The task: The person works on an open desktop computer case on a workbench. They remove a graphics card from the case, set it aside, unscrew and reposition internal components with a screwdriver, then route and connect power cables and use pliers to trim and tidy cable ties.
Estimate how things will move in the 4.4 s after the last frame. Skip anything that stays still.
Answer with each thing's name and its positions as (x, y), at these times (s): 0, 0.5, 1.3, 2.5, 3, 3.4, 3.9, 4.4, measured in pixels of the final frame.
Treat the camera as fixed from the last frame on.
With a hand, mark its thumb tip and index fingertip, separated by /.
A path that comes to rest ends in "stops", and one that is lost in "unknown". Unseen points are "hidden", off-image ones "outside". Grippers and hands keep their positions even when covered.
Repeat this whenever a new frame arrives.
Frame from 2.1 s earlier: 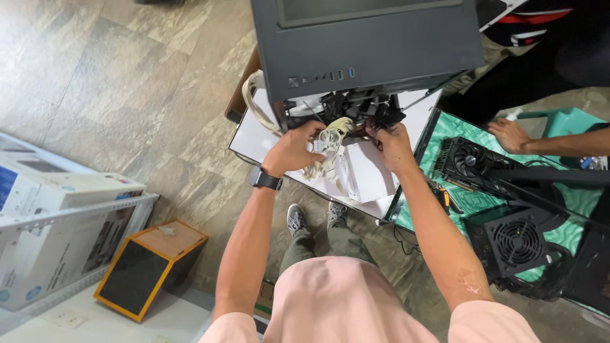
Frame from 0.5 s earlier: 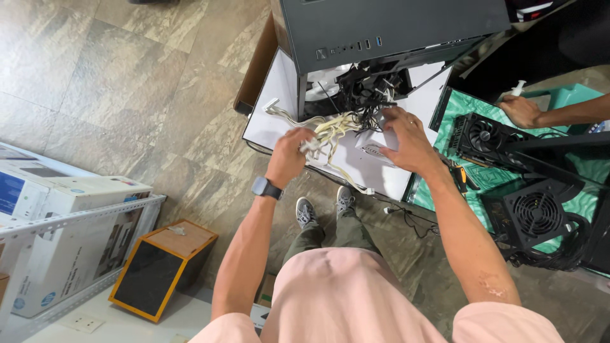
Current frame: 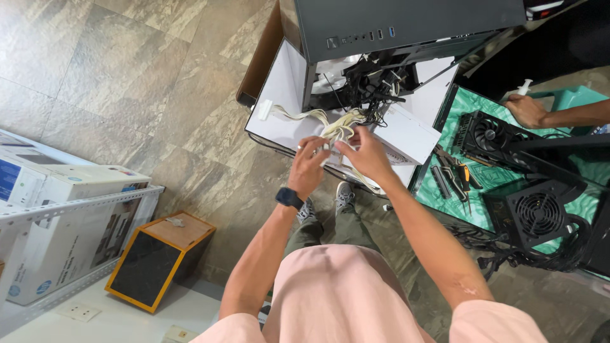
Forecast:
cream-white power cable bundle: (339, 129) (342, 135) (343, 130) (366, 142) (369, 143) (363, 138) (353, 135) (348, 136)
dark-handled pliers: (451, 171) (451, 171) (451, 171) (451, 171) (457, 166) (452, 177) (373, 187) (362, 189)
left hand: (318, 164)/(327, 155) (304, 156)/(307, 138) (341, 152)/(334, 135) (405, 165)/(389, 157) (416, 169)/(397, 156) (397, 168)/(383, 158) (357, 174)/(349, 152) (341, 173)/(337, 151)
right hand: (339, 143)/(350, 134) (351, 120)/(351, 129) (348, 144)/(350, 133) (473, 190)/(488, 172) (478, 189)/(485, 181) (461, 198)/(462, 202) (381, 208)/(380, 209) (362, 203)/(360, 206)

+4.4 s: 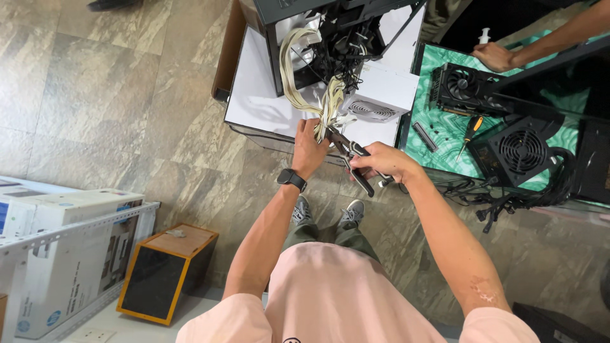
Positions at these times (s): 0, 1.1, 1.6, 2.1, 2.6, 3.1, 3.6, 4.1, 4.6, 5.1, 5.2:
cream-white power cable bundle: (330, 107) (328, 104) (329, 103) (329, 103) (329, 103) (329, 103) (331, 91) (319, 94) (329, 66) (318, 81) (317, 86)
dark-handled pliers: (353, 155) (348, 152) (387, 133) (450, 138) (459, 134) (451, 126) stops
black case cable bundle: (343, 61) (343, 61) (343, 61) (343, 61) (343, 61) (343, 61) (328, 40) (346, 49) (362, 52) (348, 41) (346, 42)
left hand: (327, 136)/(320, 115) (325, 134)/(319, 116) (310, 123)/(315, 127) (422, 136)/(426, 131) (455, 126)/(456, 112) (340, 91)/(328, 85) (335, 83)/(325, 73) (314, 55)/(322, 59) (322, 24)/(336, 17) (301, 34)/(322, 50) (308, 44)/(320, 56)
right hand: (353, 162)/(352, 166) (342, 158)/(348, 164) (382, 147)/(387, 148) (445, 152)/(455, 149) (456, 151)/(473, 141) (430, 100)/(440, 94) (337, 66)/(332, 48) (357, 75)/(353, 67) (367, 68)/(370, 63) (352, 45)/(366, 49) (353, 47)/(363, 49)

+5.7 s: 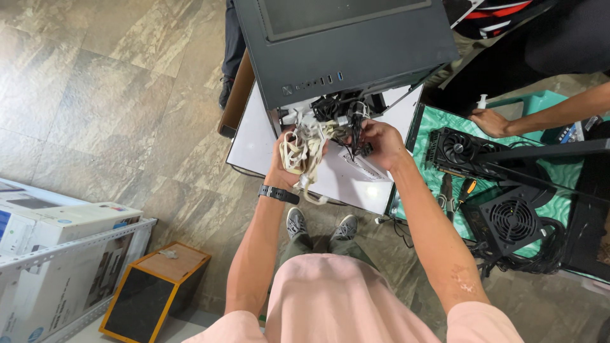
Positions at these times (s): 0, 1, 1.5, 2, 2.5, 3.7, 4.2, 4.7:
cream-white power cable bundle: (305, 148) (334, 135) (337, 133) (324, 119) (322, 121) (384, 129) (356, 157) (340, 173)
white power supply unit: (367, 162) (367, 162) (367, 162) (367, 162) (367, 162) (399, 160) (394, 168) (394, 168)
black case cable bundle: (350, 119) (356, 113) (354, 113) (363, 109) (360, 106) (328, 112) (321, 112) (319, 117)
left hand: (293, 122)/(320, 127) (334, 112)/(342, 124) (335, 106)/(339, 123) (364, 144)/(356, 129) (353, 131)/(350, 107) (324, 123)/(321, 107) (320, 127)/(322, 115) (320, 134)/(320, 112)
right hand: (368, 134)/(364, 129) (345, 143)/(342, 123) (346, 134)/(346, 117) (350, 128)/(351, 117) (346, 131)/(350, 121) (394, 137)/(396, 123) (360, 165)/(362, 153) (345, 150)/(343, 134)

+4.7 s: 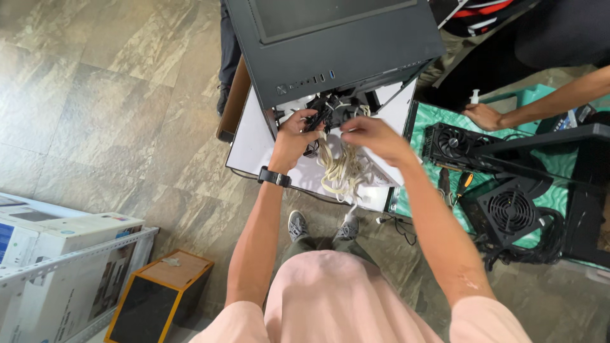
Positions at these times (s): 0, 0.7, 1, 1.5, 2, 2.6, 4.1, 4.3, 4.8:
cream-white power cable bundle: (340, 170) (350, 165) (345, 164) (347, 162) (344, 165) (337, 162) (371, 154) (368, 141) (334, 156)
black case cable bundle: (317, 116) (315, 113) (318, 115) (318, 116) (315, 118) (310, 116) (333, 112) stops
left hand: (320, 132)/(318, 110) (313, 124)/(313, 107) (319, 124)/(314, 111) (322, 131)/(318, 124) (319, 131)/(321, 123) (311, 120)/(315, 118) (370, 162)/(366, 146) (385, 157)/(374, 134) (395, 138)/(383, 130)
right hand: (344, 146)/(342, 131) (342, 141)/(342, 144) (346, 132)/(341, 136) (346, 135)/(341, 127) (333, 133)/(329, 129) (329, 156)/(324, 153) (393, 143)/(426, 131) (392, 145)/(417, 132) (415, 141)/(407, 144)

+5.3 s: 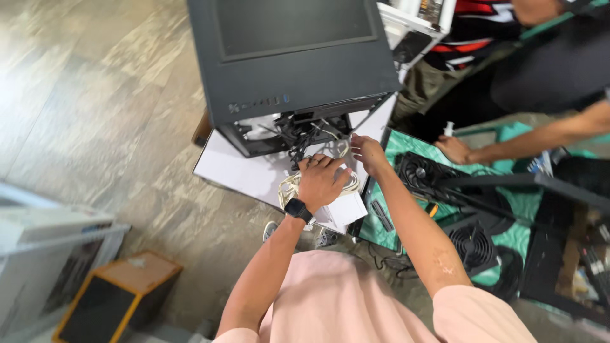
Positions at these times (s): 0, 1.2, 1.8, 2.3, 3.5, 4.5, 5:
cream-white power cable bundle: (319, 181) (337, 173) (294, 184) (278, 176) (375, 196) (379, 177) (364, 170)
white power supply unit: (343, 198) (347, 201) (336, 200) (325, 205) (367, 251) (347, 215) (327, 212)
left hand: (348, 173)/(342, 161) (340, 168)/(330, 161) (268, 172)/(243, 164) (301, 200)/(302, 194) (371, 212)/(368, 199) (338, 202)/(354, 166) (336, 192)/(344, 173)
right hand: (352, 134)/(347, 133) (386, 156)/(386, 155) (313, 182)/(340, 169) (309, 174)/(319, 161) (381, 240)/(393, 213) (370, 182)/(368, 180) (337, 177)/(337, 167)

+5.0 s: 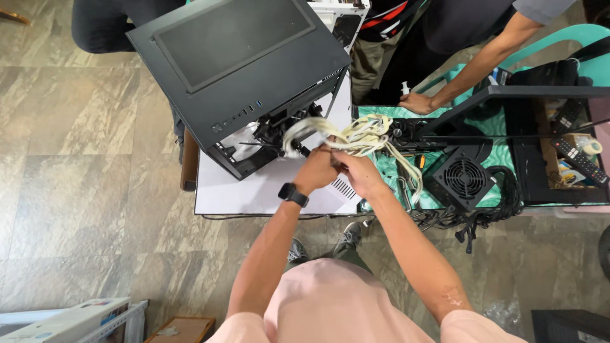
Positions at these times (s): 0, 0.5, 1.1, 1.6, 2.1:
cream-white power cable bundle: (357, 136) (358, 133) (354, 156) (362, 154) (363, 143)
left hand: (341, 166)/(341, 147) (347, 158)/(346, 151) (337, 162)/(350, 150) (353, 159)/(352, 147) (359, 149)/(356, 138)
right hand: (338, 151)/(333, 144) (350, 181)/(343, 142) (362, 161)/(362, 153) (371, 165)/(367, 142) (362, 163)/(358, 142)

